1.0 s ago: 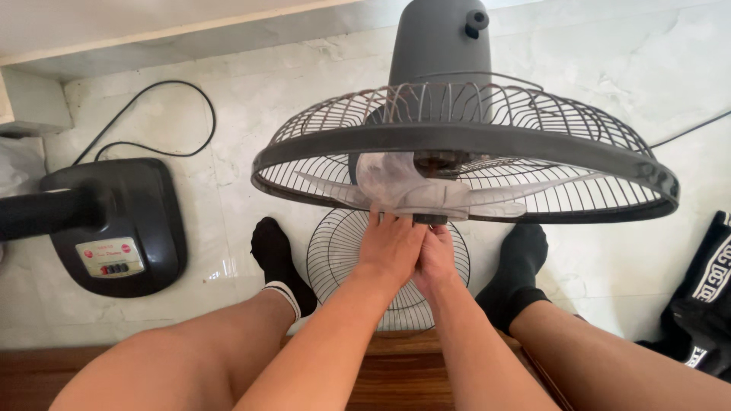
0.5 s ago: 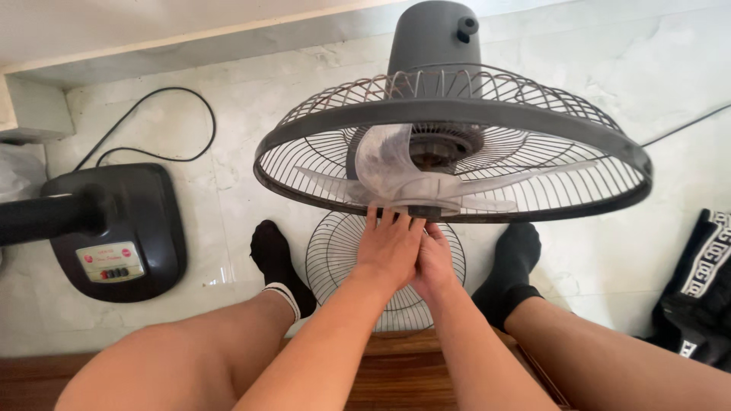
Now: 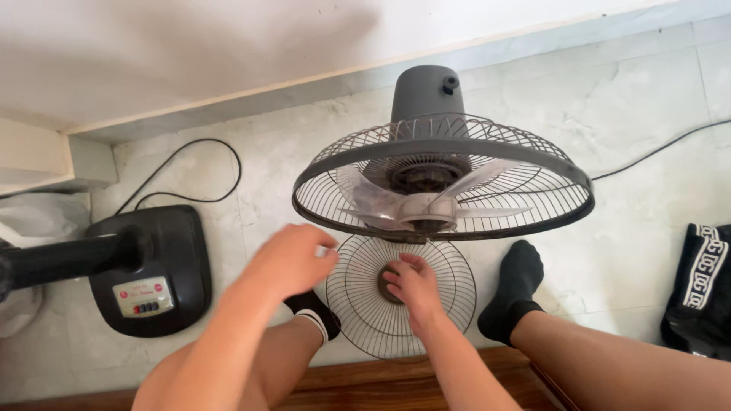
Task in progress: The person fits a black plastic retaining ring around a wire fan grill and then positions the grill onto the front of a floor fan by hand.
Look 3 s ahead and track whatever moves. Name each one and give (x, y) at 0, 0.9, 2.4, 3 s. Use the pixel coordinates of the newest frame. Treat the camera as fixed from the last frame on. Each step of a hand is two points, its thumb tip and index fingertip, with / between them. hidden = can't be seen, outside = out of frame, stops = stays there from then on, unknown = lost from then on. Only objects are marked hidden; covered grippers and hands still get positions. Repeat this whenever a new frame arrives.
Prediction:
black plastic retaining ring: (443, 147) (449, 169) (448, 179) (440, 174)
left hand: (329, 258)/(330, 247) (282, 208)/(273, 159) (308, 209)/(314, 170) (274, 226)/(261, 162)
right hand: (398, 263)/(400, 256) (288, 250)/(299, 188) (383, 166)/(337, 157) (313, 210)/(307, 176)

